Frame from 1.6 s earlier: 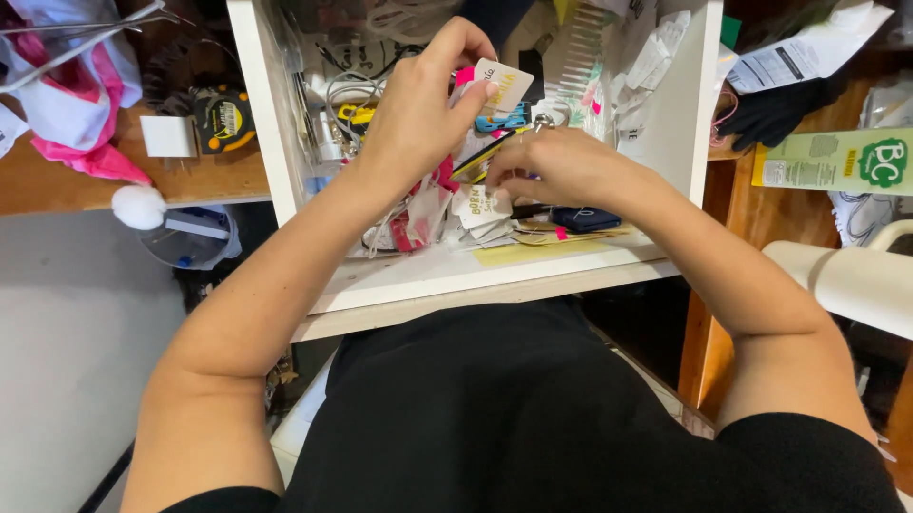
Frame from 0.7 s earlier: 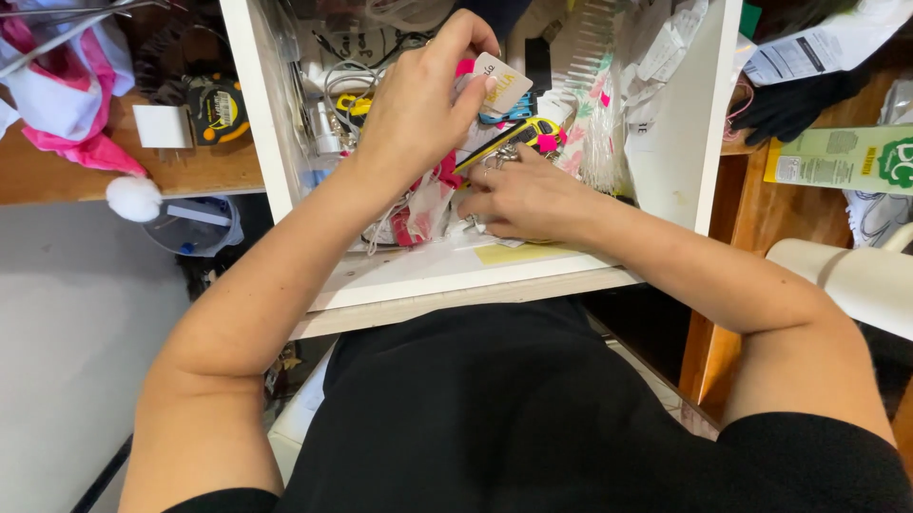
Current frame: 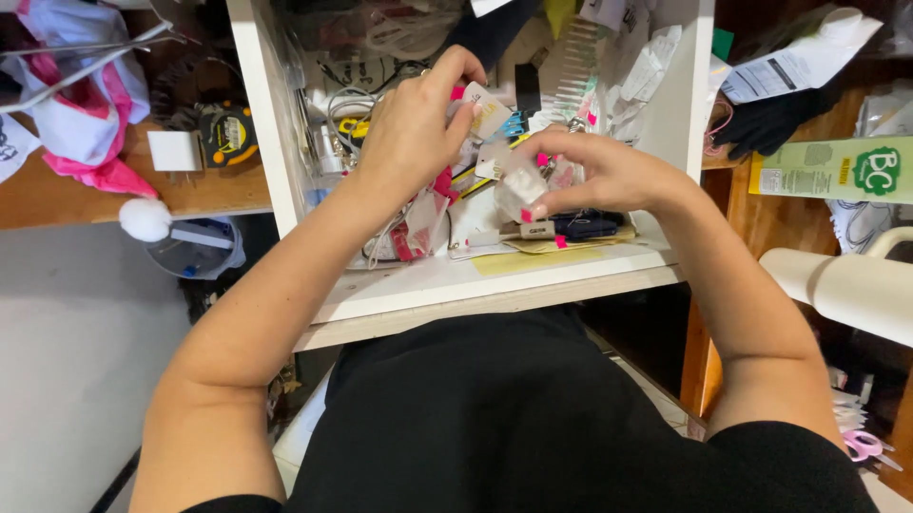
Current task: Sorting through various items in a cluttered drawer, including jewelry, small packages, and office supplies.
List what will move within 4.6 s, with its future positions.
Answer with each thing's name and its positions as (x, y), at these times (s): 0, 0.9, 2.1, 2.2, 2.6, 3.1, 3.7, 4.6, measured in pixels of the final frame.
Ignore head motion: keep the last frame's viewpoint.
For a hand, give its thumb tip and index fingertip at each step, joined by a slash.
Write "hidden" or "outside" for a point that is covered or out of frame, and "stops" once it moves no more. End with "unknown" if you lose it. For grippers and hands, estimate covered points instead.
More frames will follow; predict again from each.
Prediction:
white charger in clear bag: (522, 182) (547, 118) (537, 130) (536, 145) (522, 141) (234, 79) (154, 145) (157, 131)
small jewelry card with gold lettering: (485, 111) hidden hidden hidden hidden (510, 161) stops
left hand: (471, 110)/(474, 82) (514, 124)/(529, 109) (542, 156)/(547, 92) (548, 167)/(559, 105) (550, 186)/(550, 92) (259, 100)/(222, 53) (129, 137)/(130, 153) (300, 172)/(252, 114)
right hand: (536, 211)/(523, 183) (577, 162)/(546, 79) (559, 126)/(543, 123) (543, 139)/(524, 133) (539, 151)/(530, 136) (564, 116)/(557, 119) (567, 105)/(564, 107) (690, 149)/(719, 136)

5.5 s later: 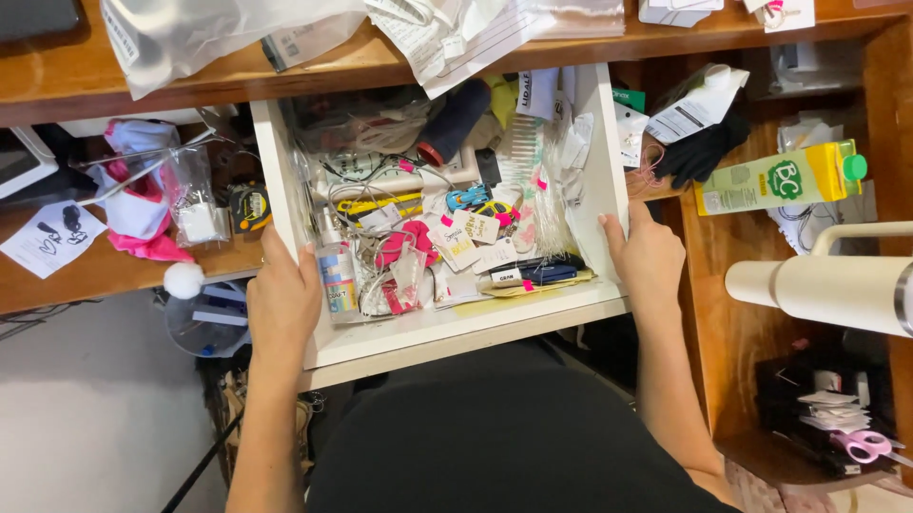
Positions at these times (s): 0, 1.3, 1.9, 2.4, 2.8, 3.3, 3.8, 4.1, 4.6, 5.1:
tangle of white cord and pink accessory: (402, 256) (378, 290) (480, 217) (474, 216) (477, 186) (493, 200) (495, 204) (495, 207) (494, 221) (494, 221)
stack of small cards with black circle: hidden hidden hidden hidden hidden hidden hidden (315, 212) (327, 249) (387, 269)
left hand: (304, 248)/(277, 231) (309, 243)/(306, 212) (341, 256)/(355, 237) (332, 267)/(362, 231) (267, 250)/(299, 200) (259, 171)/(257, 165) (325, 235)/(307, 229) (307, 228)/(303, 245) (319, 256)/(308, 283) (354, 271)/(360, 290)
right hand: (606, 215)/(625, 218) (408, 296)/(364, 269) (496, 206)/(482, 191) (489, 240)/(468, 190) (483, 247)/(461, 221) (485, 280)/(482, 271) (483, 272)/(476, 262) (481, 274)/(471, 256) (357, 255)/(334, 211) (408, 245)/(407, 246)

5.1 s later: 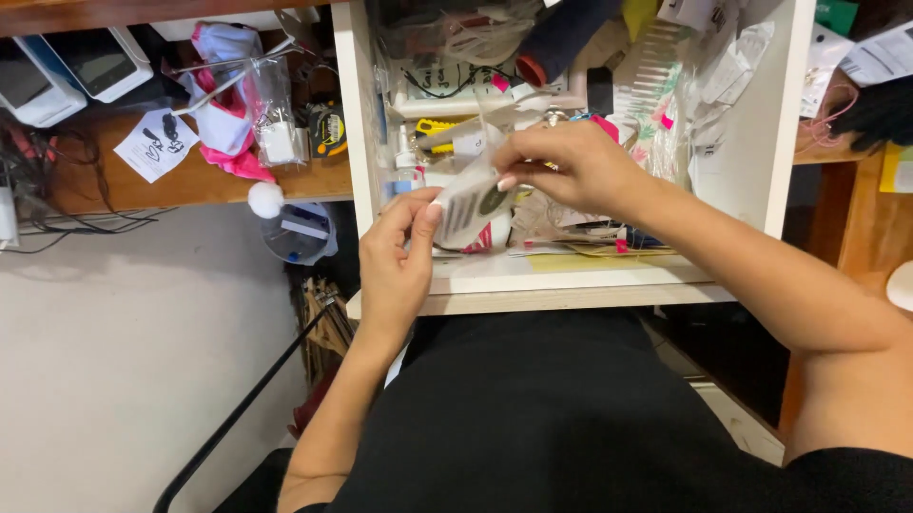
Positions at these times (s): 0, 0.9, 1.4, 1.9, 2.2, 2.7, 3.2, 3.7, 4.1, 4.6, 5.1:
stack of small cards with black circle: (472, 204) (523, 259) (498, 234) (505, 235) (519, 222) (602, 217) outside outside outside outside outside
left hand: (437, 203)/(441, 225) (522, 245)/(556, 219) (485, 174)/(544, 197) (484, 181)/(543, 203) (503, 192)/(545, 179) (562, 234)/(582, 202) (552, 165)/(559, 167) (536, 157)/(540, 156) (534, 156)/(536, 145) (539, 153)/(543, 145) (542, 154)/(547, 143)
right hand: (502, 178)/(500, 179) (541, 222)/(517, 232) (483, 282)/(501, 179) (514, 280)/(521, 176) (519, 275)/(533, 166) (659, 224)/(658, 217) outside outside outside outside unknown

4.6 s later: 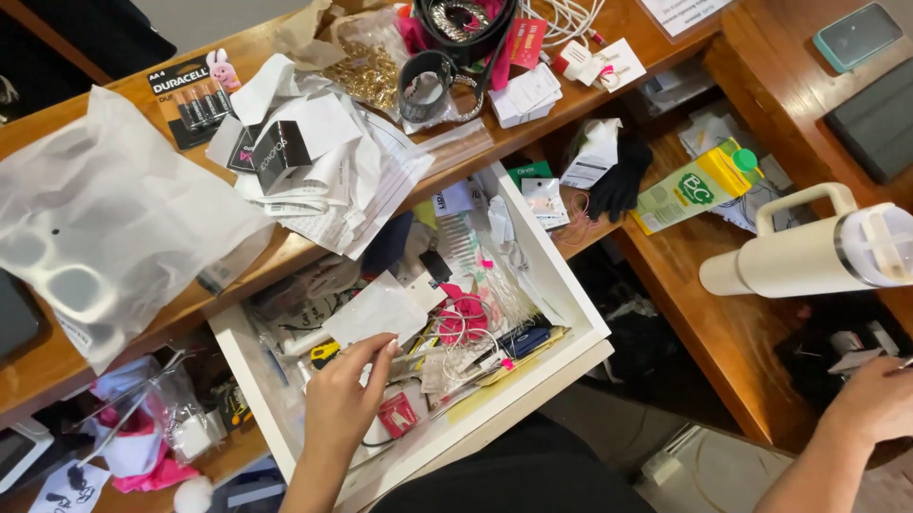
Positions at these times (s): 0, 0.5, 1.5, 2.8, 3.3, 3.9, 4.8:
white drawer: (414, 342) (414, 342) (414, 342) (416, 337) (421, 341) (428, 339) (413, 364)
stack of small cards with black circle: (863, 361) (826, 349) (755, 327) stops
left hand: (393, 352)/(396, 343) (395, 352)/(397, 341) (376, 349)/(377, 343) (303, 459)/(266, 439) (316, 489)/(279, 469) (298, 488)/(291, 486) (351, 422)/(345, 399)

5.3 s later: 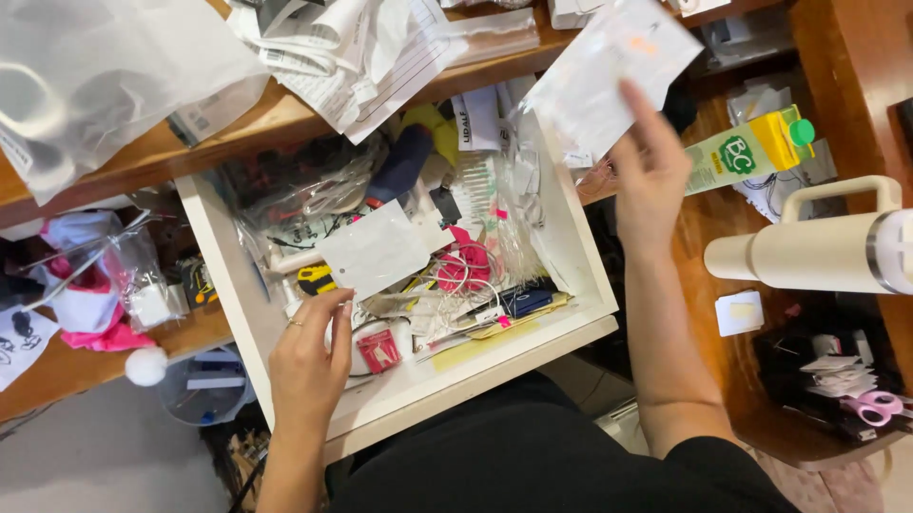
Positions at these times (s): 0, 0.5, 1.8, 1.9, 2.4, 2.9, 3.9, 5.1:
clear bag of black and red cables: (300, 197) (300, 197) (300, 197) (300, 197) (289, 193) (283, 199) (387, 276) (373, 234)
left hand: (342, 309)/(350, 295) (345, 309)/(352, 296) (340, 318)/(349, 305) (337, 319)/(345, 305) (296, 315)/(302, 301) (291, 315)/(295, 302) (360, 293)/(374, 261) (364, 266)/(337, 216)
right hand: (610, 131)/(626, 84) outside unknown

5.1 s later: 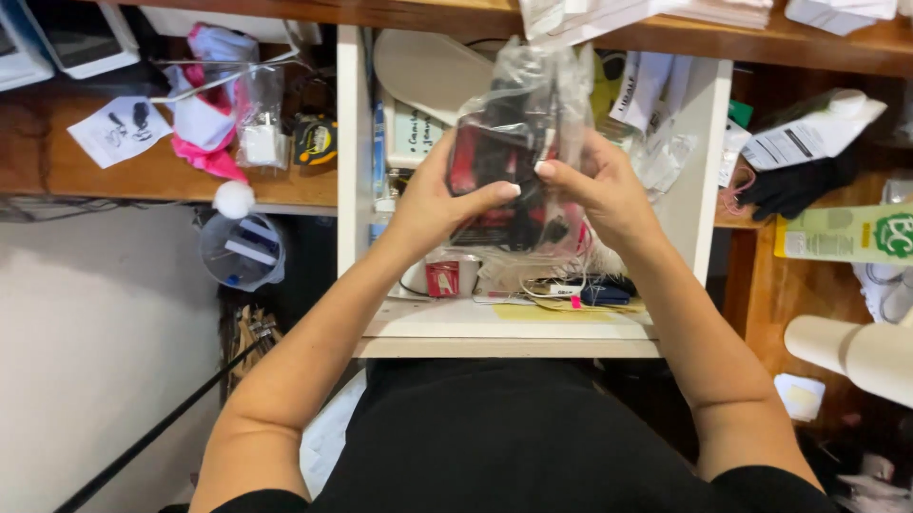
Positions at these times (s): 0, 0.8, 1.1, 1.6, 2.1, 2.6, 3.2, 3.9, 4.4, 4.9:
flat white packet: (488, 176) (488, 176) (488, 176) (503, 179) (505, 148) (500, 171) (510, 231) (459, 235) stops
clear bag of black and red cables: (519, 157) (261, 101) stops
navy blue thread cone: (551, 104) (551, 104) (551, 104) (545, 136) (600, 191) (604, 179) stops
beige display card with holes: (548, 191) (548, 191) (548, 191) (548, 191) (583, 149) (553, 213) (604, 222) (560, 225) stops
white LIDALE label: (642, 90) (642, 90) (642, 90) (642, 90) (642, 90) (642, 90) (642, 90) (658, 78) hidden hidden
left hand: (510, 182)/(491, 126) (243, 94)/(199, 58) (228, 107)/(183, 83) (478, 180)/(484, 126) (506, 161)/(494, 178) (501, 184)/(492, 209) (494, 224)/(502, 232) (447, 240)/(454, 220) (448, 243)/(452, 231) (443, 238)/(449, 227)
right hand: (536, 172)/(537, 147) (552, 142)/(541, 134) (595, 135)/(584, 119) (560, 164)/(555, 117) (601, 198)/(596, 164) (578, 228)/(580, 218) (558, 250)/(588, 194) (648, 123)/(653, 116) unknown

